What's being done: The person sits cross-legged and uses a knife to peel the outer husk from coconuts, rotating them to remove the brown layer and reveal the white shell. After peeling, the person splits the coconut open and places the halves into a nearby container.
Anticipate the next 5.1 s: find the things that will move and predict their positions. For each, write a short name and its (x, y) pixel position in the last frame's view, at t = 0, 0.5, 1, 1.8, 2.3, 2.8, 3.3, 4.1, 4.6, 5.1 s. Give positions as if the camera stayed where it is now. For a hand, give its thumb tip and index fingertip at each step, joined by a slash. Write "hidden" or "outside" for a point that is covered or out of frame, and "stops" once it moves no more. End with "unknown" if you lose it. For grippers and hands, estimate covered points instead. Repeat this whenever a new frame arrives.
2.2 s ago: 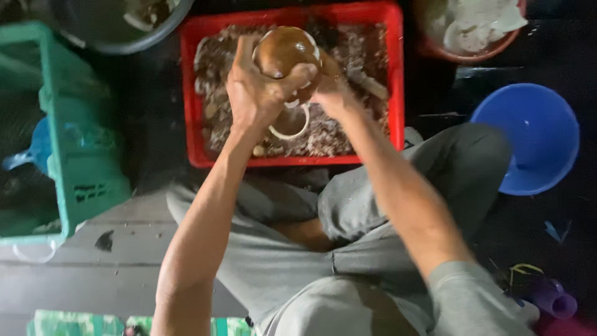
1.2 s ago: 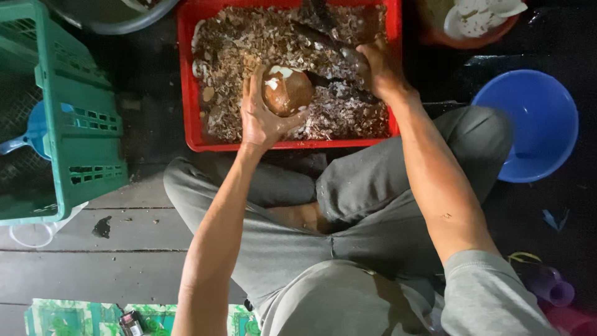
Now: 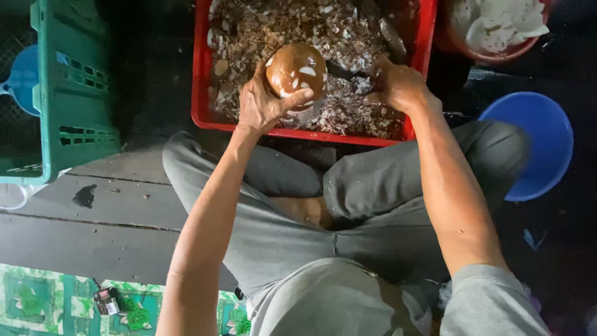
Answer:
brown coconut: (296, 72) (291, 73) (299, 82) (291, 71) (291, 78) (292, 75) (304, 81) (298, 94) (306, 87) (306, 87)
black-handled peeler: (349, 73) (340, 69) (379, 49) (374, 47) (360, 53) (359, 49) (362, 54) (289, 64) (308, 48) (313, 52)
left hand: (310, 102)/(266, 56) (309, 108)/(269, 41) (315, 115)/(276, 46) (309, 99)/(259, 54) (310, 114)/(264, 52) (310, 108)/(261, 37) (316, 120)/(299, 48) (319, 96)/(292, 47) (323, 105)/(297, 52) (323, 101)/(293, 49)
right hand: (366, 100)/(377, 69) (358, 96)/(358, 57) (379, 46)/(368, 50) (376, 41)/(372, 26) (367, 45)/(361, 37) (366, 50)/(362, 41) (359, 48)/(354, 48) (299, 66)/(303, 70) (307, 63)/(309, 67) (309, 67)/(310, 70)

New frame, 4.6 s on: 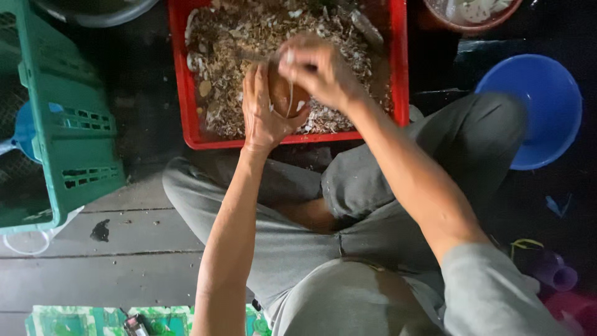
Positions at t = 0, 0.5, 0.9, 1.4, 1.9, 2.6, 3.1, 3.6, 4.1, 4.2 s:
brown coconut: (286, 91) (287, 91) (286, 86) (280, 89) (282, 90) (278, 82) (275, 84) (284, 82) (277, 74) (272, 85)
black-handled peeler: (271, 58) (275, 61) (303, 57) (266, 60) (285, 66) (286, 58) (287, 70) (264, 44) (271, 39) (263, 58)
left hand: (308, 106)/(270, 58) (307, 102)/(266, 56) (307, 115)/(257, 55) (302, 100)/(269, 55) (308, 111)/(266, 53) (305, 96)/(259, 50) (305, 108)/(257, 53) (306, 111)/(271, 56) (300, 108)/(269, 63) (300, 108)/(265, 56)
right hand: (281, 68)/(284, 71) (284, 72)/(286, 74) (317, 65)/(312, 65) (280, 71)/(284, 75) (287, 77)/(290, 82) (298, 81)/(296, 79) (295, 81)/(294, 79) (271, 61)/(274, 64) (280, 66)/(284, 68) (280, 65)/(284, 70)

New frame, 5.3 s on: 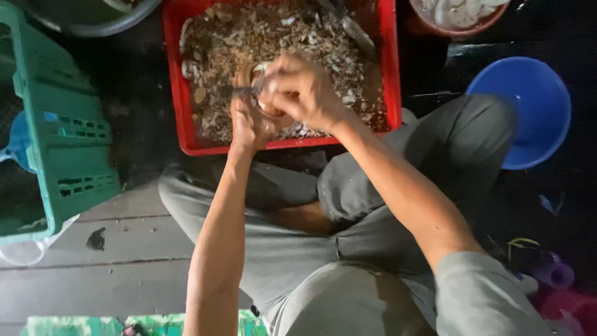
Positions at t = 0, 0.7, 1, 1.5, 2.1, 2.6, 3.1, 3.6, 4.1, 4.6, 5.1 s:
brown coconut: (267, 93) (281, 93) (282, 95) (280, 98) (285, 98) (271, 85) (271, 86) (273, 94) (275, 90) (280, 95) (276, 95)
black-handled peeler: (244, 91) (267, 62) (275, 66) (291, 72) (294, 70) (260, 75) (264, 76) (254, 98) (269, 81) (293, 72) (270, 73)
left hand: (288, 104)/(261, 64) (302, 115)/(268, 68) (300, 114)/(268, 67) (294, 116)/(262, 67) (302, 126)/(269, 62) (296, 103)/(263, 66) (298, 108)/(249, 71) (306, 111)/(263, 70) (303, 104)/(258, 62) (296, 127)/(255, 59) (302, 108)/(265, 73)
right hand: (273, 81)/(275, 79) (278, 79)/(280, 82) (280, 78)/(282, 82) (286, 82)/(284, 82) (303, 85)/(297, 88) (281, 93)/(280, 87) (286, 86)/(286, 86) (279, 88)/(284, 94) (293, 83)/(294, 86) (306, 89)/(298, 84) (280, 79)/(280, 76)

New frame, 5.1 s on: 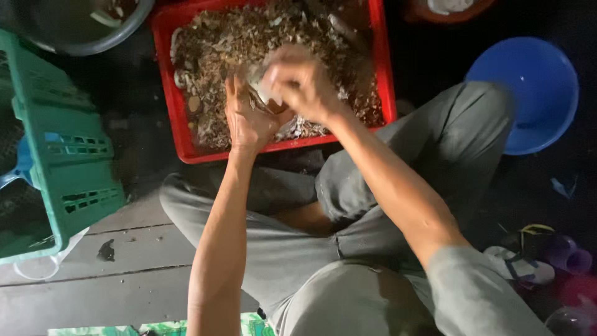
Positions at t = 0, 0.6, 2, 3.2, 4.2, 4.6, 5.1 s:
black-handled peeler: (257, 70) (244, 95) (260, 59) (264, 59) (281, 64) (246, 86) (302, 60)
left hand: (293, 103)/(253, 70) (292, 104)/(252, 71) (290, 101)/(246, 69) (294, 101)/(249, 63) (292, 111)/(236, 60) (286, 100)/(239, 60) (288, 119)/(253, 46)
right hand: (267, 75)/(268, 72) (270, 88)/(274, 93) (266, 79)/(271, 83) (267, 71)/(266, 69) (286, 79)/(283, 74) (274, 83)/(274, 83) (307, 70)/(301, 63)

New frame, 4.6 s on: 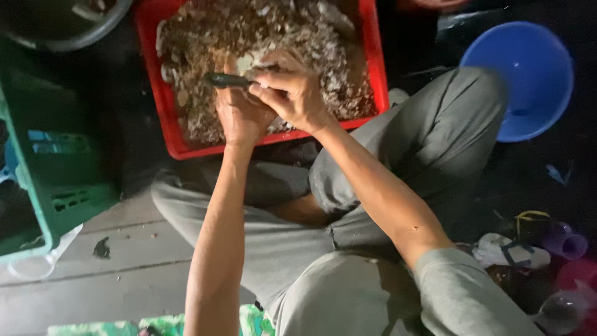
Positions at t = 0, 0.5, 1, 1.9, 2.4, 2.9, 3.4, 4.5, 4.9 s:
brown coconut: (252, 75) (265, 84) (255, 79) (267, 80) (260, 82) (257, 84) (265, 77) (258, 84) (262, 79)
black-handled peeler: (235, 81) (293, 52) (252, 59) (271, 56) (274, 65) (280, 62) (245, 50) (243, 66) (262, 56)
left hand: (278, 94)/(227, 54) (280, 114)/(241, 39) (271, 87)/(229, 51) (271, 93)/(226, 53) (269, 90)/(221, 50) (284, 109)/(222, 56) (288, 94)/(232, 54) (285, 108)/(239, 58) (285, 101)/(237, 54)
right hand: (264, 77)/(264, 77) (298, 62)/(292, 55) (261, 72)/(259, 68) (268, 66)/(267, 62) (274, 68)/(272, 65) (291, 70)/(285, 64) (255, 69)/(260, 72) (258, 69)/(260, 71) (263, 79)/(265, 80)

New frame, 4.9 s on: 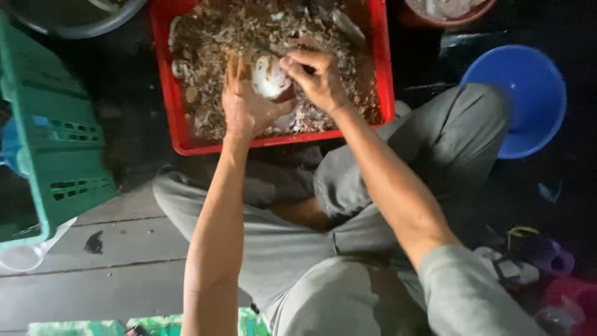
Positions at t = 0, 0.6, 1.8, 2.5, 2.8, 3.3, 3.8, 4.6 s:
black-handled peeler: (275, 54) (280, 66) (290, 58) (285, 51) (275, 56) (253, 55) (277, 43) (251, 54)
left hand: (292, 101)/(249, 51) (292, 102)/(245, 58) (295, 100)/(244, 61) (295, 103)/(249, 57) (288, 102)/(256, 58) (290, 102)/(259, 60) (289, 92)/(254, 53) (289, 94)/(248, 51)
right hand: (275, 77)/(276, 78) (287, 77)/(285, 74) (294, 70)/(290, 68) (287, 74)/(283, 70) (274, 66)/(272, 61) (262, 74)/(267, 75) (286, 69)/(285, 63) (262, 70)/(264, 69)

